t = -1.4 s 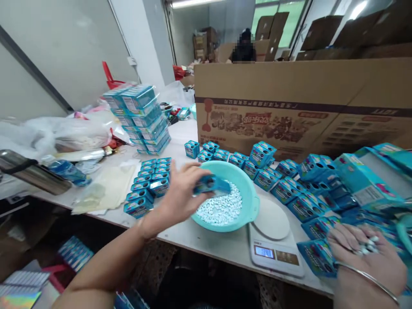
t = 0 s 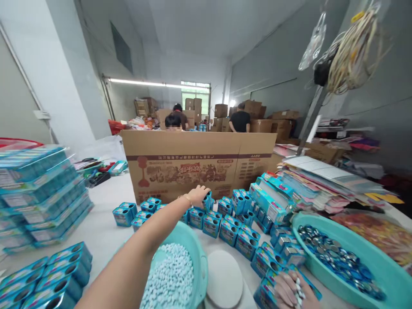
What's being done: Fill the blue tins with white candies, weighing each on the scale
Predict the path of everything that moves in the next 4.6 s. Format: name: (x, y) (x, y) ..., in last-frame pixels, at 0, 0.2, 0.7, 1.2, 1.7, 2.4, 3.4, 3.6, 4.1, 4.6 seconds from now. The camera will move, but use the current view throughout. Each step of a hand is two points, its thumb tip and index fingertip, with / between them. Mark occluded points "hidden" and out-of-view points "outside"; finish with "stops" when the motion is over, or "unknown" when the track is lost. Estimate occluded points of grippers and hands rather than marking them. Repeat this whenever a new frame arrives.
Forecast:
blue candy tin: (206, 201) (215, 216) (230, 272) (227, 271) (227, 271) (227, 269) (167, 276) (163, 272) (160, 272) (192, 245)
blue candy tin: (210, 202) (220, 214) (237, 269) (170, 254) (157, 261) (152, 268) stops
handful of white candies: (299, 292) (304, 300) outside (312, 301) (263, 255) (258, 255) (173, 277) (167, 283) (170, 278) (208, 282)
left hand: (203, 210)/(212, 193) (215, 225)/(219, 201) (231, 295)/(235, 257) (170, 268)/(175, 234) (157, 264)/(163, 240) (220, 280)/(216, 242) (154, 283)/(159, 279) (150, 286)/(156, 281) (149, 283)/(153, 280) (201, 255)/(196, 234)
right hand: (294, 271)/(295, 285) (298, 273)/(301, 290) (319, 307)/outside (303, 276)/(314, 293) (260, 236)/(263, 246) (258, 237)/(260, 246) (173, 260)/(175, 266) (168, 262)/(171, 267) (174, 258)/(176, 265) unknown

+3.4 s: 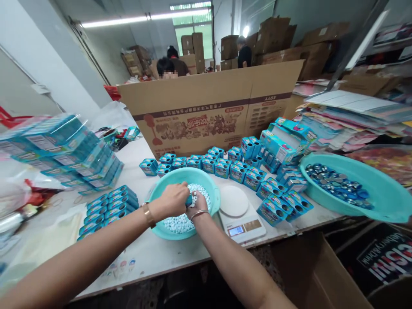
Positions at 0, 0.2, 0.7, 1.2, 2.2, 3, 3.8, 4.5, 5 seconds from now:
blue candy tin: (189, 198) (185, 196) (183, 195) (204, 176) (235, 195) (233, 193) (253, 191) (236, 190) (134, 215)
handful of white candies: (194, 200) (190, 203) (192, 201) (219, 201) (290, 202) (278, 193) (262, 195) (272, 196) (274, 197)
left hand: (180, 201)/(183, 200) (177, 203)/(181, 201) (176, 201)/(179, 200) (212, 182)/(206, 170) (213, 202)/(196, 175) (232, 200)/(227, 178) (257, 189)/(259, 192) (242, 197)/(240, 186) (139, 219)/(135, 209)

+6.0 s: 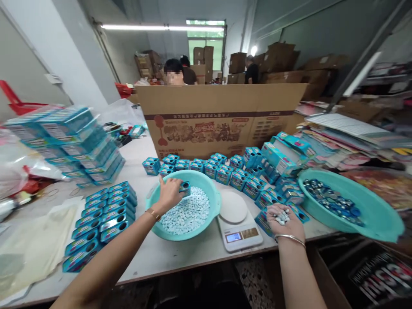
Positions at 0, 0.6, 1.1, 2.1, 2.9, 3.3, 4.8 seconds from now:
blue candy tin: (183, 188) (236, 201) (236, 199) (238, 195) (233, 199) (235, 200) (180, 184)
handful of white candies: (282, 217) (293, 221) (281, 202) (247, 185) (279, 198) (287, 211) (192, 193)
left hand: (186, 190)/(184, 185) (238, 208)/(236, 179) (209, 201)/(193, 174) (242, 202)/(241, 190) (234, 203)/(231, 186) (232, 203)/(231, 187) (174, 190)/(178, 187)
right hand: (280, 207)/(286, 209) (290, 208)/(295, 213) (279, 190)/(284, 196) (253, 172)/(251, 180) (280, 186)/(287, 192) (287, 198)/(295, 204) (195, 185)/(196, 187)

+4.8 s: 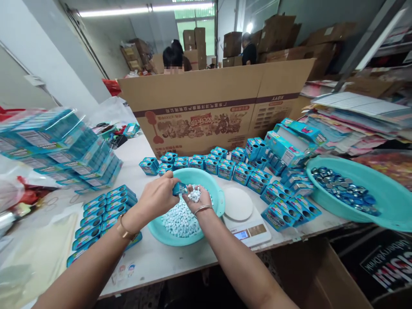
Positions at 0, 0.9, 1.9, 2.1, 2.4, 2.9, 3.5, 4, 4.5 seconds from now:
blue candy tin: (178, 188) (240, 196) stops
handful of white candies: (194, 195) (298, 209) (301, 208) (286, 196) (260, 184) (255, 183) stops
left hand: (173, 195)/(177, 191) (242, 205)/(237, 184) (249, 205)/(242, 172) (248, 203)/(239, 178) (245, 189)/(246, 184) (243, 193)/(244, 187) (239, 191)/(239, 186) (240, 191)/(243, 187) (243, 193)/(247, 190)
right hand: (196, 186)/(197, 188) (296, 197)/(302, 202) (299, 197)/(306, 202) (286, 185)/(290, 190) (264, 172)/(265, 176) (260, 167)/(259, 175) stops

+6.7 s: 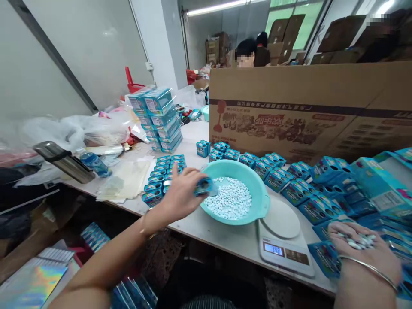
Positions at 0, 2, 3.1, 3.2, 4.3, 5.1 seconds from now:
blue candy tin: (205, 186) (172, 203) stops
blue candy tin: (202, 149) (247, 137) (298, 216) (298, 216) (297, 214) (257, 174)
blue candy tin: (206, 147) (257, 130) (259, 251) (250, 252) (245, 237) (245, 237)
handful of white candies: (360, 242) (375, 262) outside (402, 284) (344, 237) (254, 183)
left hand: (208, 194)/(209, 182) (258, 154)/(260, 131) (250, 251)/(267, 231) (241, 252)/(259, 237) (289, 223)/(292, 202) (245, 173)/(250, 174)
right hand: (359, 229)/(374, 235) (378, 249)/(390, 263) outside (406, 265)/outside (355, 230)/(361, 235) (260, 177)/(261, 178)

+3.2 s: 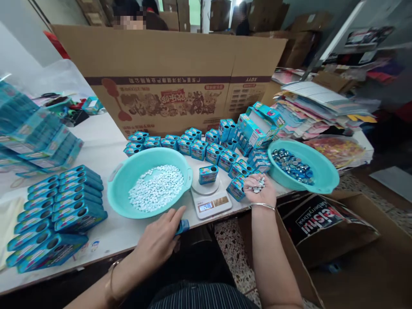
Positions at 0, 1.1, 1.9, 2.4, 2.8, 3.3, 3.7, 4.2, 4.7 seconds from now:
blue candy tin: (208, 175) (209, 173) (159, 156) (138, 149) (196, 162) (204, 169) (204, 169) (204, 169) (204, 165)
blue candy tin: (181, 227) (178, 215) stops
handful of white candies: (258, 185) (236, 174) (173, 163) (168, 167) (240, 170) (256, 181) (254, 181) (253, 181) (224, 159)
left hand: (173, 232)/(186, 209) (208, 183)/(206, 166) (153, 160)/(160, 157) (146, 158)/(149, 149) (195, 167)/(194, 158) (202, 176)/(186, 138) (198, 175)/(181, 141) (211, 179)/(209, 150) (210, 176)/(207, 160)
right hand: (258, 174)/(263, 180) (241, 166)/(241, 168) (178, 156)/(177, 157) (171, 157)/(171, 158) (241, 163)/(243, 160) (256, 172)/(261, 174) (254, 173)/(259, 175) (253, 172)/(259, 175) (228, 149)/(228, 153)

